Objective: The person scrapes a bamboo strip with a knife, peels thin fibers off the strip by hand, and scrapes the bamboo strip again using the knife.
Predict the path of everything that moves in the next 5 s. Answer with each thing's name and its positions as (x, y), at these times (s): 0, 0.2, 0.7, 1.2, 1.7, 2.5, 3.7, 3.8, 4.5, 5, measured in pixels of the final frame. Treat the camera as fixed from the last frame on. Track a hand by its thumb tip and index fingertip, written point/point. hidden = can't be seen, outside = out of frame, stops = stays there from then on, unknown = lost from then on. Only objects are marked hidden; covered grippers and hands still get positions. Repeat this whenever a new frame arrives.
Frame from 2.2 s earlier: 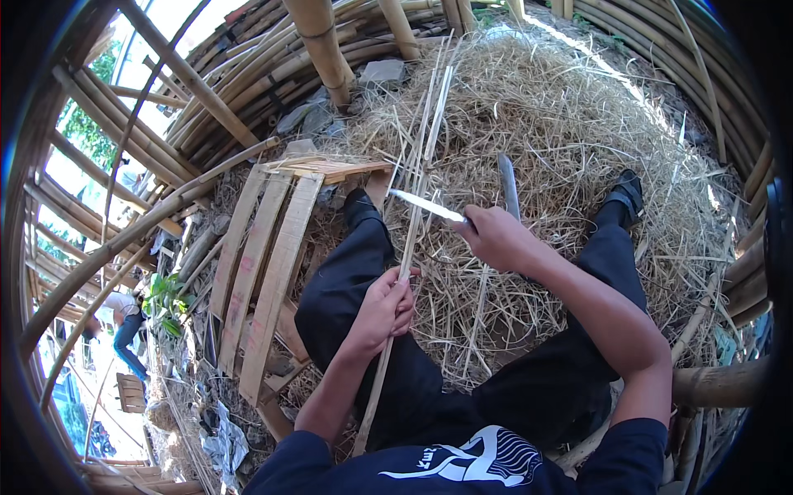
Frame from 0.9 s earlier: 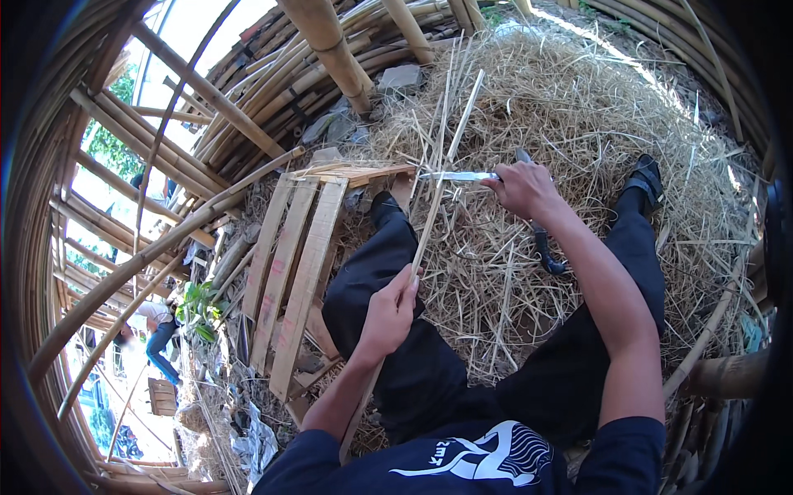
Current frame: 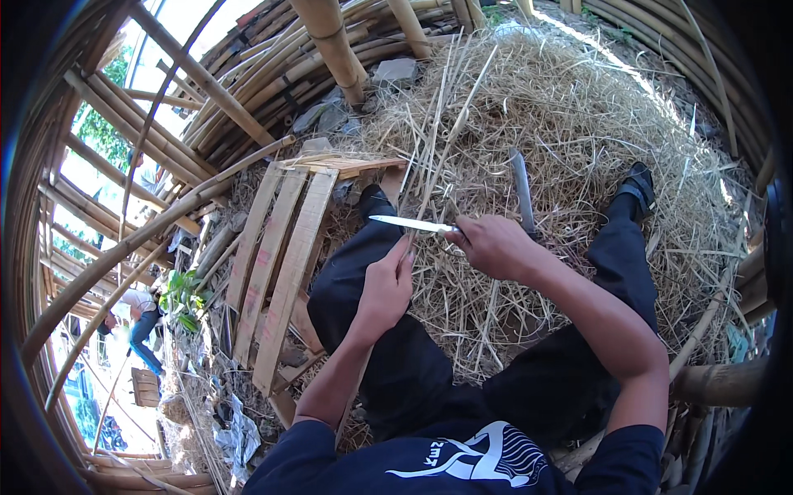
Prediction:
small knife with black handle: (431, 226) (428, 235) (469, 181) (461, 177) (446, 214) (451, 222) (452, 208) (448, 213) (433, 248) (448, 171)
long thin bamboo strip: (410, 238) (413, 241) (419, 244) (412, 250) (419, 226) (435, 216) (434, 218) (433, 221) (425, 227) (442, 226)
left hand: (411, 254)/(413, 239) (416, 252)/(416, 235) (414, 274)/(415, 257) (404, 278)/(412, 264) (418, 253)/(427, 240) (432, 258)/(440, 245) (431, 258)/(440, 248) (431, 258)/(440, 248) (431, 259)/(437, 256) (443, 252)/(452, 242)
right hand: (450, 232)/(471, 236) (445, 242)/(464, 242) (479, 188)/(493, 201) (477, 182)/(501, 212) (460, 218)/(481, 218) (465, 225)/(488, 229) (470, 208)/(488, 214) (467, 214)/(484, 218) (450, 251)/(468, 250) (442, 202)/(455, 218)

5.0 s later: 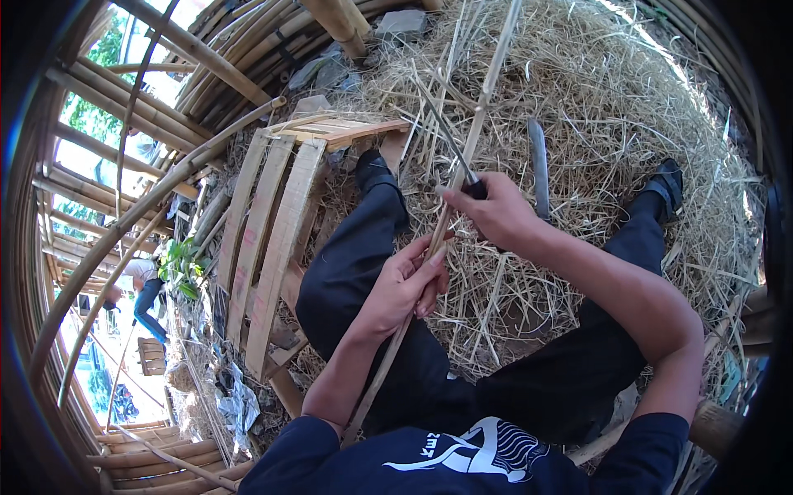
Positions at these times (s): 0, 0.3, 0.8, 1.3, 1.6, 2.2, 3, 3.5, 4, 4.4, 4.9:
small knife with black handle: (456, 152) (502, 108) (436, 230) (453, 219) (552, 118) (474, 202) (474, 189) (467, 194) (463, 145) (526, 110) (449, 219)
long thin bamboo strip: (444, 220) (458, 214) (424, 210) (431, 206) (462, 205) (451, 203) (442, 206) (441, 200) (460, 203) (486, 211) (443, 209)
left hand: (442, 256)/(454, 240) (443, 266)/(458, 263) (420, 252)/(434, 253) (427, 254)/(436, 260) (437, 270)/(449, 274) (443, 267)/(440, 228) (433, 271)/(428, 234) (430, 267)/(428, 233) (452, 266)/(451, 231) (458, 278)/(469, 281) (435, 265)/(452, 260)
right hand: (446, 190)/(460, 209) (482, 135)/(491, 157) (454, 238)/(475, 234) (472, 218)/(492, 210) (558, 135)/(564, 149) (489, 203)/(506, 202) (495, 183)/(509, 187) (486, 193)/(500, 200) (453, 191)/(467, 207) (508, 139)/(522, 162) (471, 235)/(491, 232)

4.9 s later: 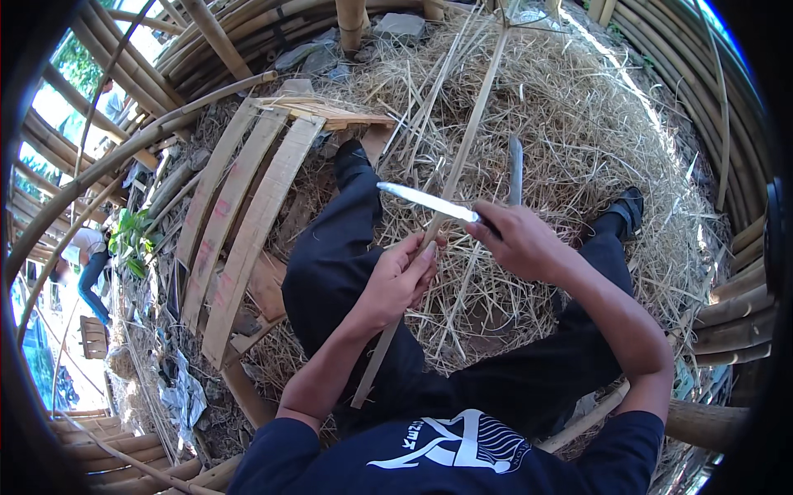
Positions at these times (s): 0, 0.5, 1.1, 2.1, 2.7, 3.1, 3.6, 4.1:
small knife with black handle: (449, 208) (432, 240) (582, 100) (599, 142) (528, 126) (527, 124) (448, 223) (457, 200)
long thin bamboo strip: (445, 198) (434, 196) (450, 184) (486, 179) (484, 203) (483, 195) (442, 193) (445, 185)
left hand: (433, 249)/(447, 248) (425, 252)/(434, 249) (417, 258)/(431, 247) (434, 267)/(450, 262) (465, 264)/(470, 249) (458, 256)/(464, 262) (434, 244)/(442, 234) (439, 232)/(449, 217)
right hand: (471, 224)/(484, 225) (455, 248)/(471, 244) (579, 124)/(573, 136) (597, 159)/(596, 174) (502, 152)/(511, 173) (503, 135)/(506, 152) (471, 232)/(484, 233) (475, 201)/(489, 197)

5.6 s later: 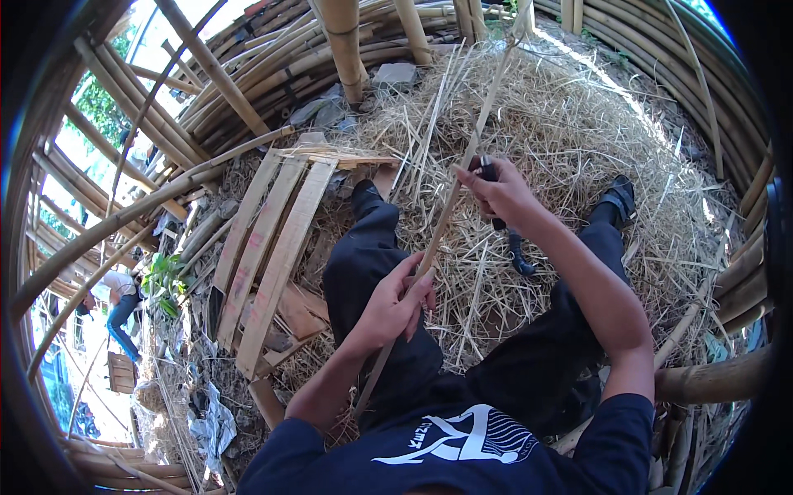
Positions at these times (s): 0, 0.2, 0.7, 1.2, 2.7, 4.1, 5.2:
small knife with black handle: (486, 163) (422, 194) (471, 140) (504, 144) (490, 154) (460, 183) (479, 316)
long thin bamboo strip: (446, 213) (418, 209) (415, 204) (462, 224) (422, 228) (426, 244) (399, 261)
left hand: (425, 276)/(430, 257) (406, 259)/(416, 250) (392, 282)/(397, 272) (418, 319)/(424, 306) (402, 285)/(405, 292) (402, 298)/(408, 313) (412, 242)/(425, 239)
right hand: (460, 170)/(465, 182) (438, 210)/(452, 209) (487, 162)/(488, 169) (490, 156)/(506, 180) (495, 162)/(509, 169) (469, 200)/(488, 210) (434, 233)/(422, 214)

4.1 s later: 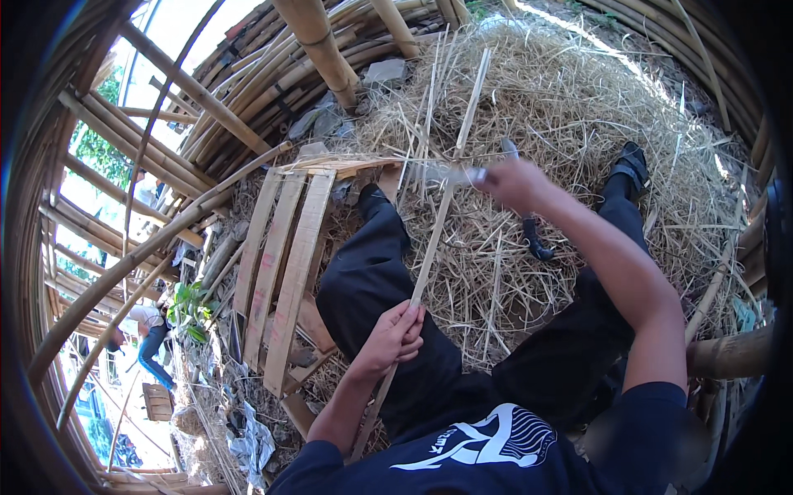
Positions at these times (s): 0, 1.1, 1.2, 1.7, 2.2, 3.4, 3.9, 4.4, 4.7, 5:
small knife with black handle: (461, 176) (499, 309) stops
long thin bamboo strip: (432, 245) (409, 264) (409, 263) (352, 227) (306, 199) (347, 152) (330, 191) (348, 191) (365, 191) (360, 187)
left hand: (415, 303)/(422, 317) (419, 244)/(434, 238) (421, 245)/(429, 237) (181, 277)/(213, 238) (315, 286)/(290, 241) (221, 88)/(287, 52) (212, 121)/(267, 92) (234, 100)/(295, 114) (266, 95)/(318, 113) (259, 85)/(318, 94)
right hand: (472, 193)/(494, 200) (441, 231)/(428, 213) (439, 217)/(444, 218) (419, 180)/(420, 178) (389, 162)/(395, 150) (524, 212)/(534, 211) (534, 253)/(545, 236) (530, 253)/(545, 238) (530, 257)/(544, 247) (525, 241)/(530, 248)

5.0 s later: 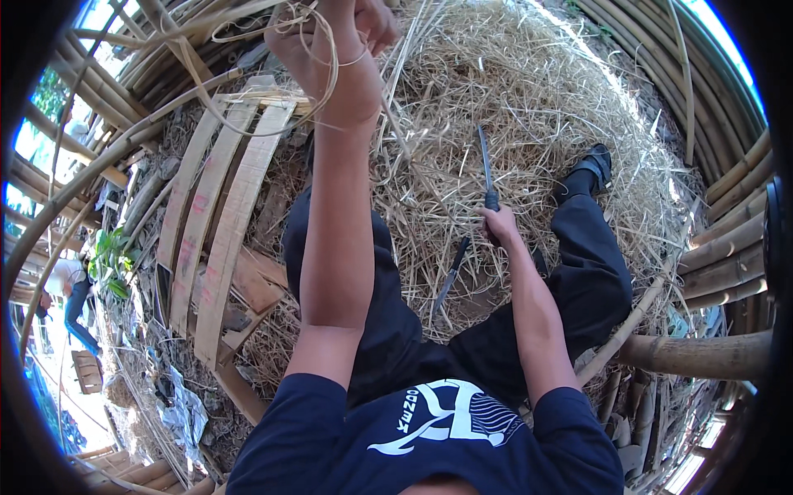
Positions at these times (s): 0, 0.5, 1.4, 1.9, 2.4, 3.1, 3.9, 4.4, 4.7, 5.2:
long thin bamboo strip: (390, 118) (397, 110) (384, 107) (365, 113) (371, 115) (374, 120) (394, 115) (394, 111) (385, 107) hidden
machete with curved black handle: (488, 179) (499, 162) (433, 172) (423, 195) (425, 196) (433, 176) (459, 145) (482, 138) (431, 184) (408, 194)
left hand: outside outside outside/(340, 12) outside/(296, 44) outside/(299, 45) outside/(313, 33) outside/(322, 19) outside/(321, 14) outside/(302, 25) outside/(336, 16)
right hand: (480, 210)/(483, 218) (483, 228)/(481, 219) (431, 240)/(439, 257) (429, 243)/(434, 257) (428, 247)/(431, 260) (432, 248)/(437, 264) (434, 237)/(437, 246) (443, 227)/(445, 239) (426, 240)/(425, 253) (419, 247)/(425, 257)

